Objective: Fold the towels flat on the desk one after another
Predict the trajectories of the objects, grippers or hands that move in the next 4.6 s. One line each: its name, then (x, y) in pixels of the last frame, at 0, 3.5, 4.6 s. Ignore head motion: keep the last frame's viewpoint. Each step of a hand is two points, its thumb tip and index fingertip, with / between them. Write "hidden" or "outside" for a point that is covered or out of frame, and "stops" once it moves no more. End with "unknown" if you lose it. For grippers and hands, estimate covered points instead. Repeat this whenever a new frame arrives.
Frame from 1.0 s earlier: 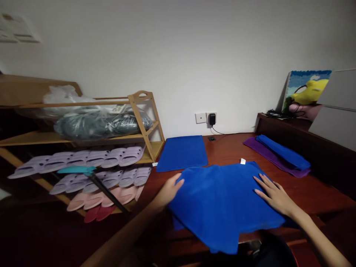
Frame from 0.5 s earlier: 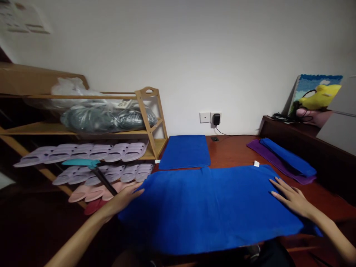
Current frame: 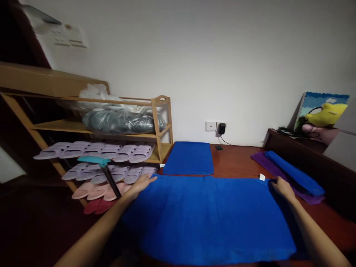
blue towel: (210, 215) (217, 205) (218, 208)
left hand: (160, 174)/(153, 178) (162, 216)/(168, 192) (231, 182)/(226, 172)

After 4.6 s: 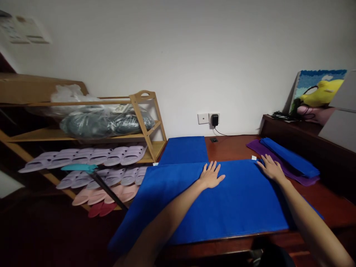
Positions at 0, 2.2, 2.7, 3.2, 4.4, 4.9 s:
blue towel: (214, 200) (244, 192) (210, 211) (191, 245) (201, 197) (201, 197)
left hand: (225, 174)/(220, 164) (190, 142)/(191, 139) (117, 152)/(120, 155) (111, 175)/(111, 189) (174, 153)/(173, 153) (188, 164)/(185, 157)

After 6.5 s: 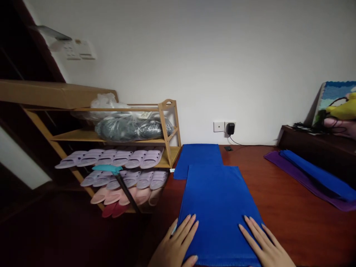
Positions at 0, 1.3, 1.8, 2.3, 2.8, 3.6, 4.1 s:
blue towel: (217, 210) (219, 205) (209, 190) (203, 177) (204, 168) (202, 158) (201, 162)
left hand: (194, 260)/(201, 225) (189, 159)/(187, 157) (178, 149)/(174, 148) (174, 141)/(171, 140) (172, 134)/(171, 133) (179, 133)/(179, 132) (187, 143)/(184, 135)
right hand: outside/(241, 228) (243, 158)/(242, 158) (240, 150)/(239, 152) (236, 144)/(236, 145) (237, 136)/(238, 135) (222, 137)/(223, 133) (214, 148)/(219, 138)

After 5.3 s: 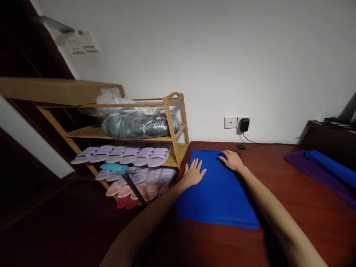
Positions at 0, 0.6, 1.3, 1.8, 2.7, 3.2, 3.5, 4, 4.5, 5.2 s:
blue towel: (217, 187) (218, 193) (214, 173) (211, 163) stops
blue towel: (335, 168) (335, 168) (335, 168) (335, 168) (343, 174) (322, 181) (289, 213) (305, 248) outside (316, 260)
left hand: (205, 169)/(201, 161) (206, 175)/(203, 165) (213, 180)/(210, 167) unknown
right hand: (221, 157)/(222, 154) (225, 159)/(228, 152) (219, 171)/(221, 161) unknown

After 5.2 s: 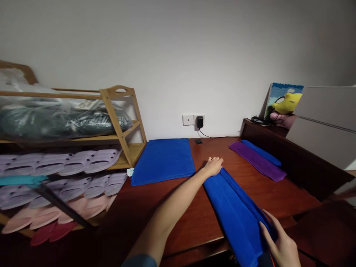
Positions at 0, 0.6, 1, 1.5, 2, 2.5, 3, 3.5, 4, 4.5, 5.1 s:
blue towel: (236, 213) (232, 209) (219, 207) (224, 213) (214, 215) (210, 216) (220, 209) (218, 196) (217, 201) (213, 203) (212, 204)
left hand: (222, 165)/(222, 164) (224, 219)/(228, 205) (191, 225)/(208, 215) (189, 195)/(200, 192) (168, 207)/(177, 209) (160, 208)/(169, 213) (174, 182)/(181, 183) (182, 176)/(191, 173) (179, 258)/(193, 225) outside/(196, 241) (186, 246)/(196, 231)
right hand: (262, 224)/(263, 211) (235, 211)/(230, 193) (238, 210)/(234, 192) (222, 172)/(220, 166) (221, 171)/(220, 170) (223, 173)/(222, 173) (235, 169)/(234, 169) (232, 162)/(233, 160) (226, 171)/(228, 164) (230, 168)/(233, 161) (262, 205)/(267, 210)

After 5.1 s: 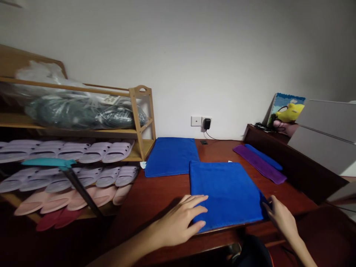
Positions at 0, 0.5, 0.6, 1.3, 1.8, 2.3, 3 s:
blue towel: (225, 193) (227, 195) (231, 189) (205, 198) (209, 203) (203, 201) (201, 195)
left hand: (203, 225)/(210, 215) (204, 186)/(207, 189) (204, 174)/(206, 177) (162, 179)/(165, 171) (147, 191)/(155, 181) (152, 175)/(155, 177) (140, 162)/(139, 166)
right hand: (264, 202)/(269, 207) (233, 189)/(232, 187) (213, 196)/(210, 191) unknown

